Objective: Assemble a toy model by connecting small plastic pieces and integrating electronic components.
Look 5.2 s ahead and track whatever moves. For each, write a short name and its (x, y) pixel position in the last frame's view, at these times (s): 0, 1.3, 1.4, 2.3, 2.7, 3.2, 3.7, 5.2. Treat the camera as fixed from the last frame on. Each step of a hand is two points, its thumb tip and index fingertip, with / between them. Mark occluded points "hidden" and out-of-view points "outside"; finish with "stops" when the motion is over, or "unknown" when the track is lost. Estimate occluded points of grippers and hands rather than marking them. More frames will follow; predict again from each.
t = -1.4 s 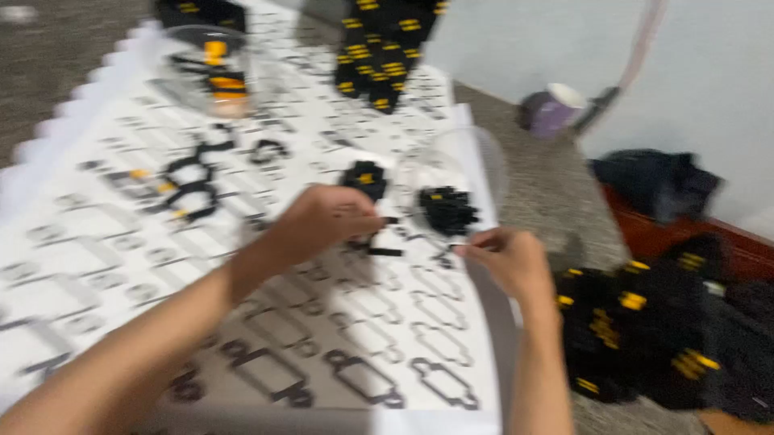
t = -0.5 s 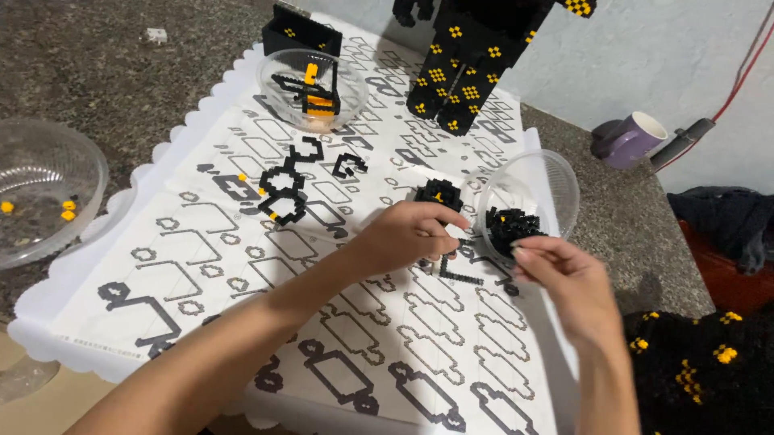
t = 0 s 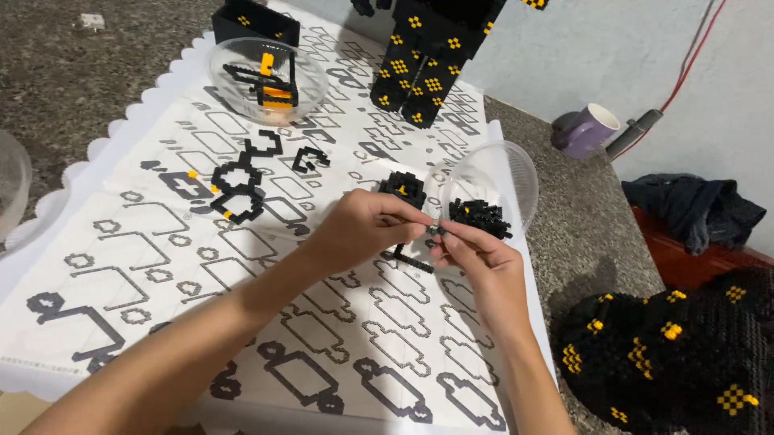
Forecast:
black brick frame assembly: (410, 253) (412, 258) (412, 257) (414, 259) (414, 260) (412, 266) (402, 301) (396, 299)
small white plastic hammer: hidden hidden hidden hidden hidden hidden (402, 257) (426, 266)
small black brick: (435, 231) (434, 239) (434, 238) (436, 239) (437, 240) (432, 249) hidden hidden
left hand: (418, 230)/(425, 223) (417, 229)/(427, 228) (418, 230)/(426, 228) (421, 231)/(433, 227) (422, 230)/(433, 227) (421, 244)/(429, 240) (398, 254)/(385, 247) (400, 266)/(409, 270)
right hand: (448, 240)/(443, 226) (436, 254)/(449, 217) (437, 254)/(449, 217) (440, 253)/(449, 217) (437, 254)/(450, 218) (435, 250)/(440, 223) (421, 292)/(416, 275) (420, 300)/(425, 270)

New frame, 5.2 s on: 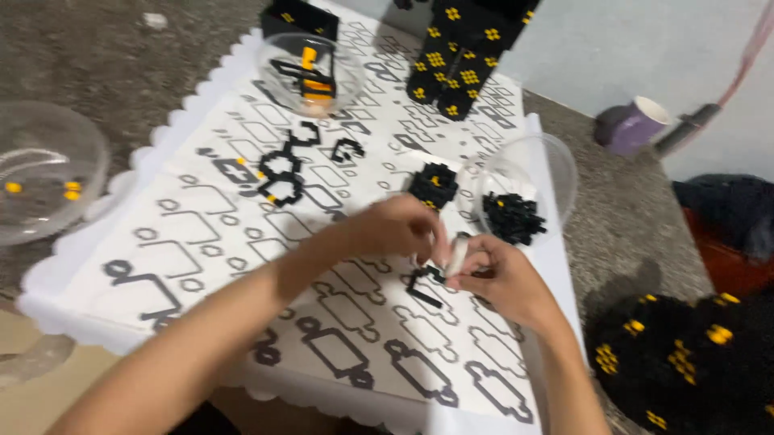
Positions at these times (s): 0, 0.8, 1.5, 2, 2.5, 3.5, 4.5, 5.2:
black brick frame assembly: (424, 285) (419, 284) (423, 283) (424, 281) (446, 255) (452, 251) (463, 246) (466, 234)
small white plastic hammer: (456, 254) (442, 262) (444, 260) (442, 239) (426, 249) (426, 249) hidden hidden
left hand: (430, 252)/(439, 257) (435, 272)/(426, 271) (440, 262)/(429, 256) (434, 239)/(427, 233) (448, 234)/(452, 230) (455, 237)/(459, 226) (457, 245)/(458, 229) (453, 232)/(445, 235)
right hand: (448, 287)/(454, 258) (441, 285)/(447, 258) (450, 285)/(450, 252) (446, 289)/(447, 249) (475, 252)/(499, 220) (470, 239)/(472, 230) stops

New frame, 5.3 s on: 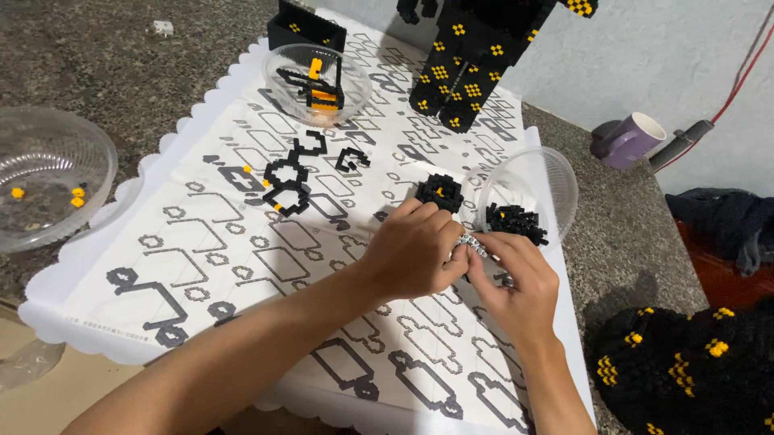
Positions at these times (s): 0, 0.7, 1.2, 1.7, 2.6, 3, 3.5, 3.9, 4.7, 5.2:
black brick frame assembly: (469, 244) (456, 234) (453, 233) (454, 237) (454, 245) (457, 244) (454, 244) (453, 245) (447, 230) (444, 222)
clear plastic bowl of black bricks: (525, 199) (525, 199) (525, 199) (525, 199) (526, 203) (526, 203) (525, 220) (528, 233) (532, 245) (529, 247)
left hand: (456, 244)/(449, 243) (454, 223)/(449, 220) (453, 223)/(449, 219) (453, 230)/(452, 224) (450, 241)/(457, 235) (450, 240)/(456, 232) (449, 243)/(455, 235) (451, 244)/(456, 237) (453, 231)/(453, 226) (458, 221)/(452, 213)
right hand: (473, 247)/(473, 240) (557, 236)/(560, 234) (506, 236)/(504, 218) (520, 232)/(510, 215) (532, 218)/(539, 208) (557, 235)/(566, 226) (575, 228)/(575, 224) (578, 236)/(579, 230) (572, 238)/(575, 228) (562, 237)/(560, 232)

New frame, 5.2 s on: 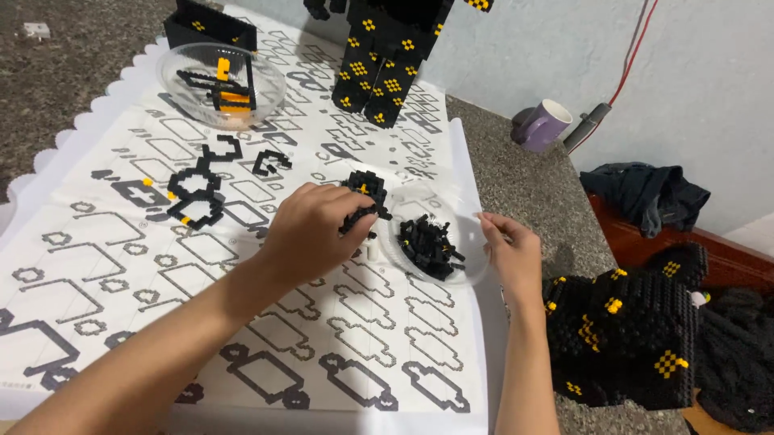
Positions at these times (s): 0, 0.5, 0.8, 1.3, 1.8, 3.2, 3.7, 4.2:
black brick frame assembly: (363, 217) (364, 218) (369, 226) (374, 232) (372, 236) stops
clear plastic bowl of black bricks: (433, 234) (419, 216) stops
small black brick: hidden hidden hidden hidden (439, 225) (396, 228) stops
left hand: (376, 215)/(371, 208) (373, 215)/(369, 207) (377, 221)/(373, 215) (380, 230)/(380, 223) (378, 232)/(379, 227) (374, 234)/(377, 219) (371, 229)/(382, 215) (375, 231)/(380, 212)
right hand: (483, 221)/(482, 216) (495, 212)/(501, 205) (447, 230)/(435, 216) (442, 238)/(435, 230) (437, 226)/(439, 222) (408, 236)/(404, 228) (401, 238)/(403, 226) (404, 241)/(404, 226)

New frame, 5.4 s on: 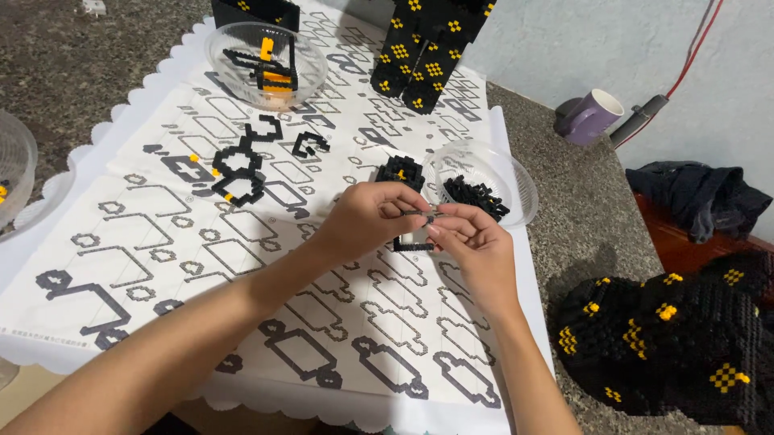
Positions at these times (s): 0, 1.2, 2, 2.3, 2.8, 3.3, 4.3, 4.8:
black brick frame assembly: (410, 236) (399, 222) (403, 232) stops
small black brick: (431, 217) (375, 269) (425, 222) stops
left hand: (415, 224)/(423, 212) (405, 204)/(416, 197) (415, 216)/(423, 210) stops
right hand: (431, 232)/(440, 208) (379, 269)/(376, 260) (428, 231)/(434, 213) (429, 232)/(438, 210) (431, 229)/(439, 205) stops

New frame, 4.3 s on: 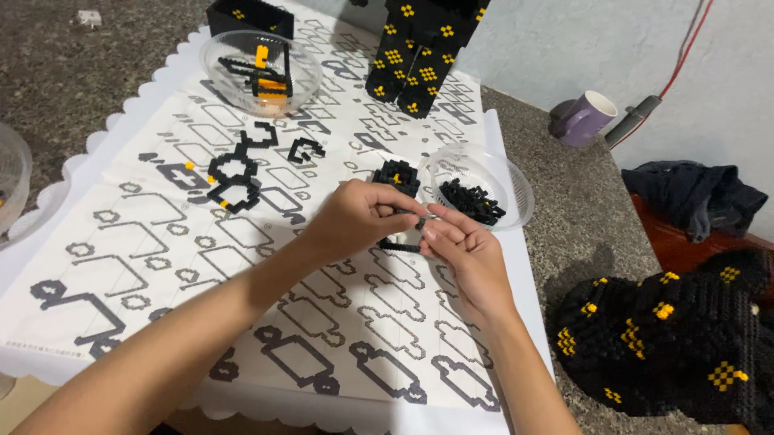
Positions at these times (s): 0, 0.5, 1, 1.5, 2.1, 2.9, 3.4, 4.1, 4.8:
black brick frame assembly: (398, 237) (397, 239) (398, 236) (398, 236) (398, 238) (389, 251) (384, 264) (385, 270) (386, 272)
small white plastic hammer: hidden hidden hidden hidden hidden hidden (392, 229) (417, 223) (414, 247)
left hand: (409, 221)/(416, 214) (410, 221)/(418, 214) (406, 218)/(413, 211) (408, 220)/(414, 212) (408, 220)/(414, 214) (408, 234)/(416, 229) (382, 212)/(371, 219) (394, 224)/(389, 231) (399, 237)/(398, 243)
right hand: (424, 234)/(431, 209) (424, 233)/(430, 207) (424, 234)/(428, 208) (422, 235)/(428, 206) (425, 235)/(429, 208) (411, 250)/(414, 226) (399, 266)/(400, 252) (401, 294)/(408, 271) (404, 290)/(416, 279)

